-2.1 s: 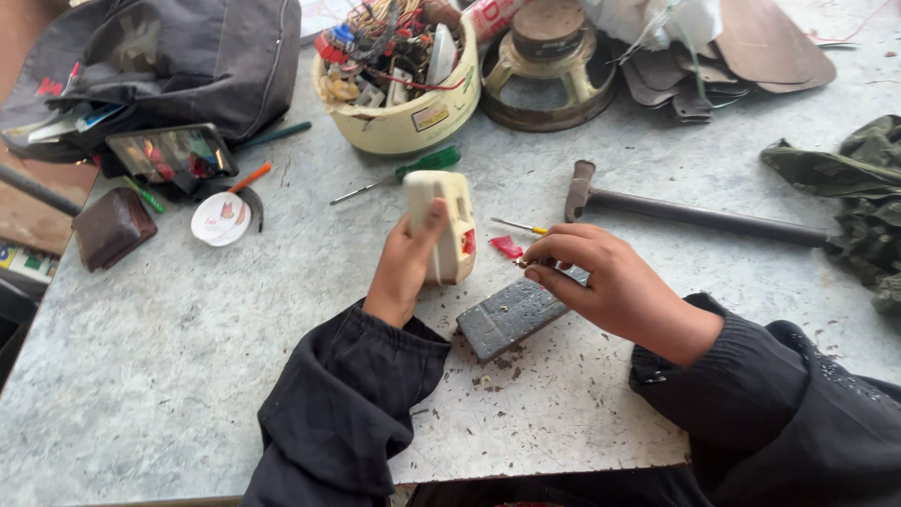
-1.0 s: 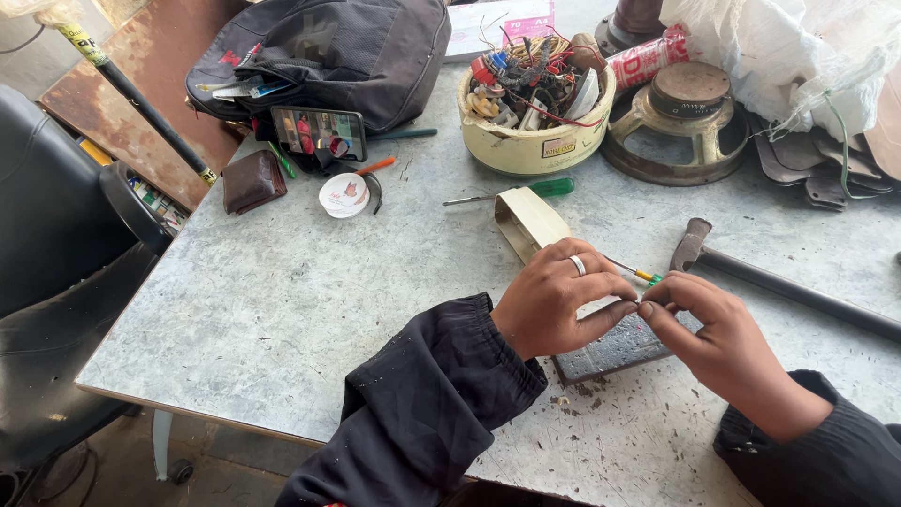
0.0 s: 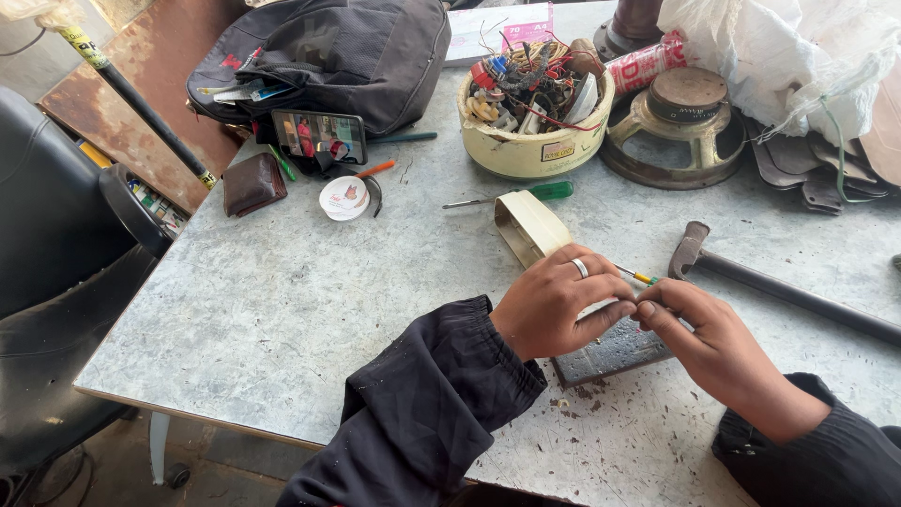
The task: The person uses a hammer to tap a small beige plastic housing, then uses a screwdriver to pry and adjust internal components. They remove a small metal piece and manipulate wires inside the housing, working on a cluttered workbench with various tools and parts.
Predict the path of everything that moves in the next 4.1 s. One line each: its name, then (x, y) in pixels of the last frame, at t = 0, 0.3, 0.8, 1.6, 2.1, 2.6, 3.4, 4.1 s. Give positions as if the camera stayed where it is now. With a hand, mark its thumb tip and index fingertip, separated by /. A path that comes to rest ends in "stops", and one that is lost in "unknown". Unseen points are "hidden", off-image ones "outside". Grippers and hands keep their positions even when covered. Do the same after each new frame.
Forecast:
right hand: (643, 311)/(636, 315) (645, 309)/(640, 315) (644, 308)/(638, 313) (644, 306)/(640, 312) (637, 314)/(639, 311) (641, 315)/(641, 300) (637, 317)/(643, 300) (639, 319)/(648, 300)

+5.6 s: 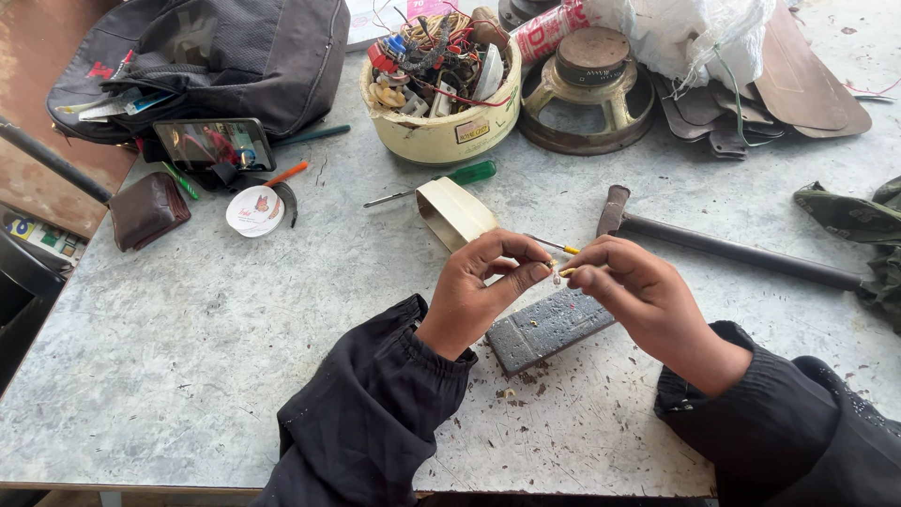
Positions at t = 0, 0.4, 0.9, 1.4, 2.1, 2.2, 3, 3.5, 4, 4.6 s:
left hand: (545, 273)/(543, 260) (537, 265)/(538, 256) (543, 279)/(542, 253) (552, 289)/(552, 279) (555, 299)/(545, 280) (552, 300)/(544, 279) (550, 301)/(545, 282) (555, 287)/(555, 273) (556, 282)/(560, 282) (555, 283)/(557, 272)
right hand: (583, 276)/(566, 272) (579, 283)/(582, 270) (573, 287)/(581, 272) (573, 283)/(576, 269) (566, 309)/(570, 294) (571, 308)/(575, 293) (567, 302)/(554, 279) (568, 292)/(563, 269) (569, 293)/(568, 277) (565, 299)/(563, 276)

